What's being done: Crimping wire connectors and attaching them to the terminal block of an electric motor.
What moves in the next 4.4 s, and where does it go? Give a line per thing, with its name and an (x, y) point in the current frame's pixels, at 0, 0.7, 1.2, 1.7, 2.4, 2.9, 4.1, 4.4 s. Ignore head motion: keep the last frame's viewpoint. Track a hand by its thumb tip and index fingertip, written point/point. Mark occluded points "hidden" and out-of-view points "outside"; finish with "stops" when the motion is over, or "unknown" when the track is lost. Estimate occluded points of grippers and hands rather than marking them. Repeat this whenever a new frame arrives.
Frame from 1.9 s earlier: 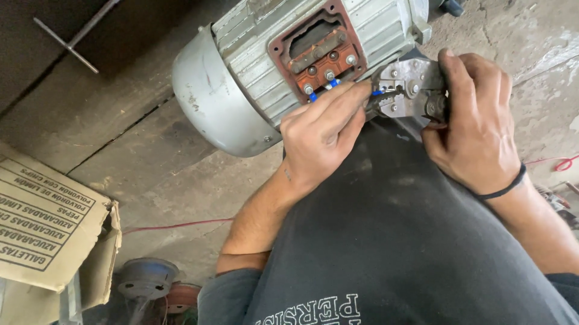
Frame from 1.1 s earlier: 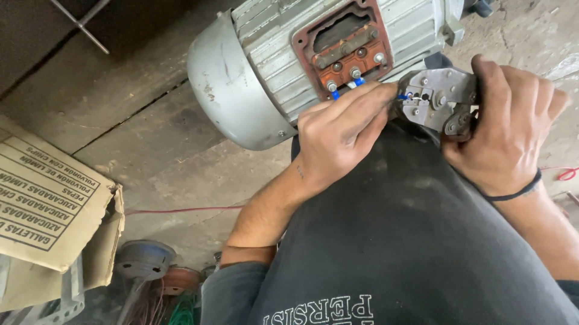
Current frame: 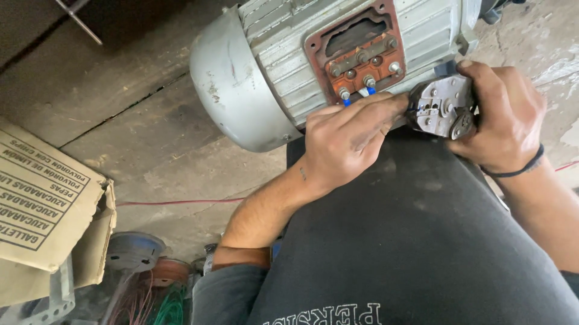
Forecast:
red-handled crimping pliers: (461, 107) (462, 109) (470, 117) (469, 110) (482, 78) outside outside (561, 83)
blue wire with ring connector: (414, 107) hidden hidden hidden (398, 124) (442, 105) stops
left hand: (382, 114)/(401, 106) (399, 114)/(397, 97) (434, 154)/(419, 95) (429, 153)/(418, 93) (425, 138)/(413, 86) (417, 147)/(412, 128) outside/(563, 117) outside/(549, 104)
right hand: (444, 104)/(470, 68) (450, 107)/(466, 74) (469, 105)/(520, 58) (472, 126)/(498, 75) (498, 97)/(517, 60) outside outside (532, 127)/outside

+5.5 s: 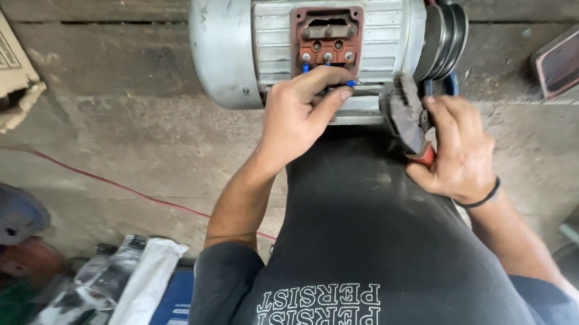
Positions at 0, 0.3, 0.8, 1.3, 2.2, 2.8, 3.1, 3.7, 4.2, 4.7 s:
red-handled crimping pliers: (414, 134) (411, 115) (404, 115) (402, 114) (406, 111) (409, 115) (397, 120) (417, 114) (452, 120) outside
blue wire with ring connector: (349, 83) (346, 90) (347, 90) (343, 91) (346, 87) (335, 107) (328, 100) hidden hidden (361, 89)
left hand: (347, 88)/(352, 78) (341, 92)/(349, 87) (336, 88)/(346, 86) (336, 89)/(341, 88) (359, 136)/(338, 61) (353, 138)/(350, 87) (346, 134)/(342, 78) (352, 135)/(356, 91) (354, 120)/(355, 112) (360, 93)/(355, 82)
right hand: (407, 158)/(431, 101) (404, 142)/(415, 92) (397, 143)/(410, 90) (395, 139)/(415, 89) (414, 124)/(431, 85) (414, 123)/(447, 106) (401, 123)/(432, 127) (427, 99)/(451, 109) (448, 116)/(540, 94) outside

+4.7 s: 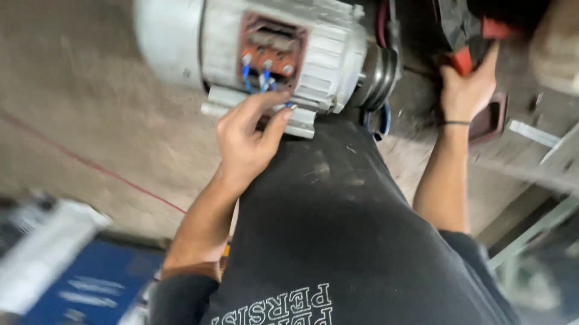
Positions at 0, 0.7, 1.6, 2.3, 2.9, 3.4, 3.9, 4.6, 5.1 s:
red-handled crimping pliers: (466, 32) (447, 43) stops
blue wire with ring connector: (288, 105) (284, 81) (277, 81) (276, 88) (286, 98) stops
left hand: (286, 108)/(284, 97) (285, 80)/(276, 98) (285, 96)/(275, 85) (263, 106)/(272, 100) (412, 179)/(417, 166) (432, 185)/(435, 173) (466, 164)/(472, 154) (440, 166)/(443, 167) (444, 159)/(445, 159)
right hand: (442, 63)/(498, 37) (330, 78)/(329, 55) (302, 83)/(299, 68) (440, 156)/(437, 152) (482, 145)/(486, 140) (457, 115)/(466, 116) (472, 154)/(469, 156) (463, 123)/(462, 118) (468, 121)/(476, 120)

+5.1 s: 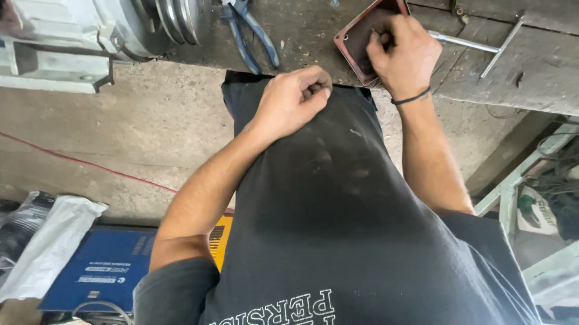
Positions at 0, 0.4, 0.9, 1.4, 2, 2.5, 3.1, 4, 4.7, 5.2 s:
blue wire with ring connector: outside outside outside outside outside outside (2, 28) (22, 23) outside (26, 28)
small metal washer: hidden hidden (386, 47) (268, 92) (140, 57) outside outside outside outside hidden
small metal hex nut: hidden hidden hidden hidden hidden hidden hidden hidden (378, 53) (284, 16)
left hand: (324, 92)/(327, 92) (345, 46)/(352, 47) (323, 52)/(329, 57) (267, 93)/(267, 90) (42, 138)/(51, 92) outside outside (25, 55)/(9, 37) (18, 50)/outside (31, 47)/(11, 29)
right hand: (375, 37)/(384, 34) (384, 53)/(386, 45) (386, 40)/(395, 47) (274, 100)/(274, 87) (69, 56)/(78, 45) outside (184, 29)/(195, 28) (394, 42)/(395, 37) (378, 59)/(392, 57) (288, 12)/(292, 2)

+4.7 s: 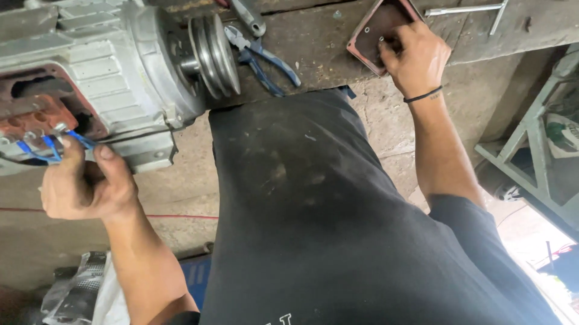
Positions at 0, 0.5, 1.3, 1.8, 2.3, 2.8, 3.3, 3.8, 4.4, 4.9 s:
blue wire with ring connector: (78, 137) (103, 127) hidden hidden hidden (123, 109) (123, 110) (125, 110) (120, 115) (117, 117)
small metal hex nut: (382, 40) (306, 46) (109, 111) (99, 116) (87, 122) (82, 120) stops
left hand: (99, 149)/(74, 140) (109, 143)/(92, 135) (115, 147)/(103, 141) (99, 153)/(99, 147) (128, 133)/(95, 130) (124, 133)/(91, 130) (123, 135)/(92, 131) (124, 136)/(92, 133) (114, 140)/(92, 133) (113, 142)/(97, 133)
right hand: (383, 45)/(396, 39) (308, 41)/(310, 32) (111, 110)/(111, 97) (129, 98)/(150, 70) (112, 145)/(89, 106) (136, 136)/(148, 111) (145, 189)/(154, 156) (176, 191)/(133, 133) (160, 165)/(133, 111) (159, 180)/(113, 112)

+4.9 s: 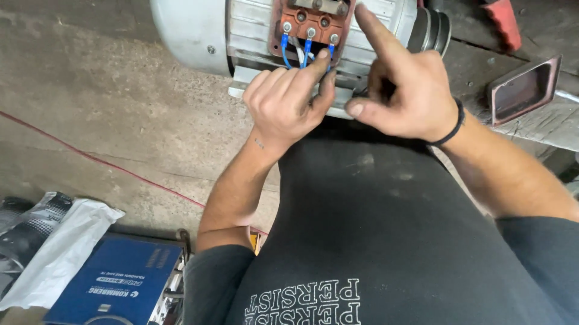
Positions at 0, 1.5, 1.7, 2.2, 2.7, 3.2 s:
left hand: (331, 70)/(329, 55) (330, 74)/(329, 62) (334, 75)/(331, 69) (332, 83)/(329, 66) (321, 81)/(324, 55) (329, 72)/(324, 33)
right hand: (351, 122)/(352, 43) (346, 38)/(355, 38) (360, 30)/(373, 43) (352, 32)/(367, 48) outside (432, 82)/(445, 74)

